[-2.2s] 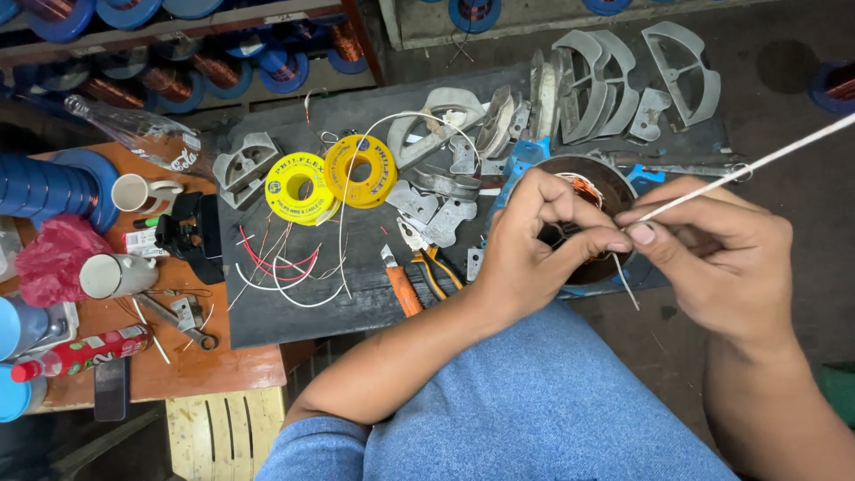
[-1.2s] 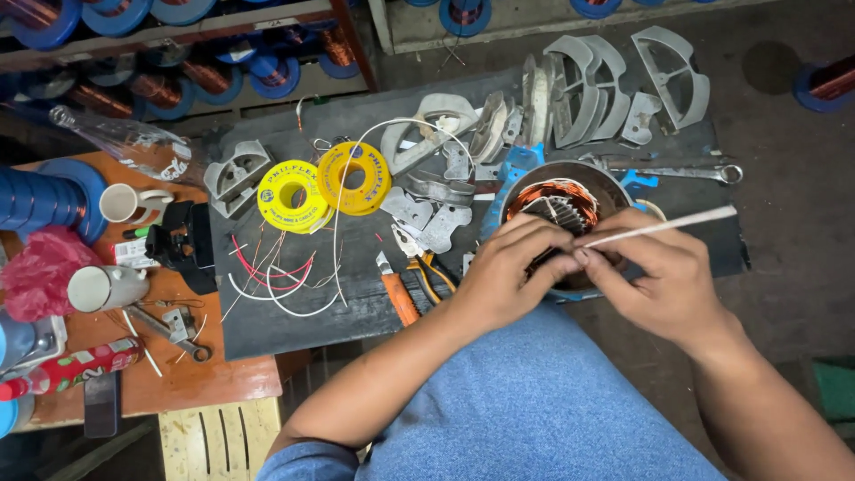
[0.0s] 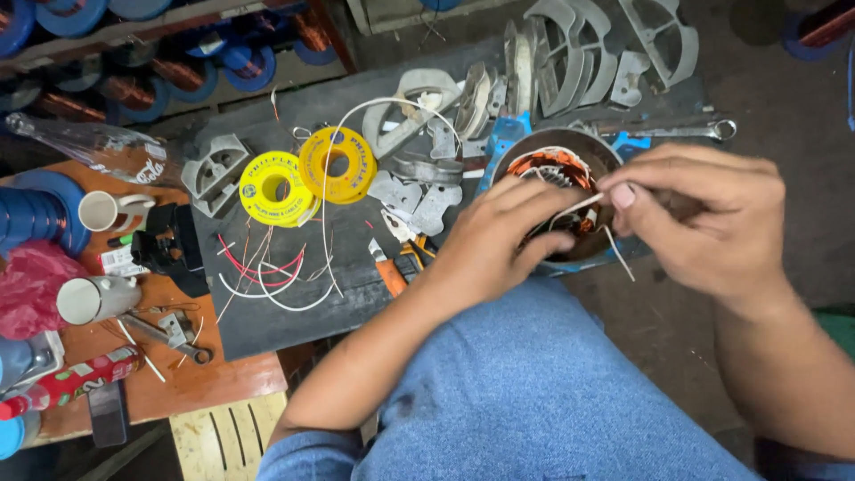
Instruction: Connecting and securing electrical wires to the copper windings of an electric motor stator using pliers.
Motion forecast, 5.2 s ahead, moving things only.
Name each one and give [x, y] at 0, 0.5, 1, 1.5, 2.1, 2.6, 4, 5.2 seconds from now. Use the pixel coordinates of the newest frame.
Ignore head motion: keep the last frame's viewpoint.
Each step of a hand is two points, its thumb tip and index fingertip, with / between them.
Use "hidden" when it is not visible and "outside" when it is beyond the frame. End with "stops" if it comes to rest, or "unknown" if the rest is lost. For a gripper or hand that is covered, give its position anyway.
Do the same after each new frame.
white insulating sleeve: [573, 210] [559, 200] [567, 198] [567, 197] [563, 197] [554, 198] [548, 221] [543, 237]
left hand: [572, 240]/[583, 199] [554, 213]/[555, 205] [558, 215]/[560, 197] [547, 206]/[552, 192] [558, 209]/[553, 205] [554, 235]/[562, 227] [516, 231]/[533, 219] [504, 233]/[524, 228]
right hand: [612, 184]/[607, 180] [625, 129]/[624, 142] [634, 113]/[633, 120] [633, 158]/[626, 143] [637, 124]/[629, 121] [694, 265]/[671, 260] [568, 248]/[575, 243] [559, 256]/[582, 255]

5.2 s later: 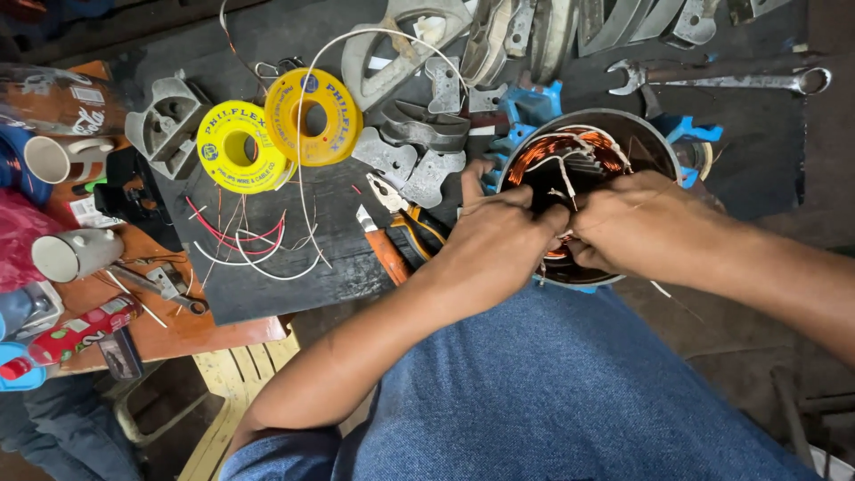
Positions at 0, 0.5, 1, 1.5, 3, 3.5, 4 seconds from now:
white insulating sleeve: [566, 232] [586, 224] [587, 220] [582, 214] hidden [480, 269] hidden
orange utility knife: [382, 247] [382, 247] [382, 247] [382, 247] [382, 247] [382, 247] [353, 241]
left hand: [520, 238]/[545, 233] [540, 239]/[554, 242] [542, 243]/[545, 246] [552, 239]/[533, 244] [227, 297]/[227, 291] [283, 293]/[287, 284] [388, 295]/[357, 253]
right hand: [581, 245]/[609, 247] [587, 245]/[581, 232] [618, 216]/[609, 195] [838, 157]/[809, 176] unknown

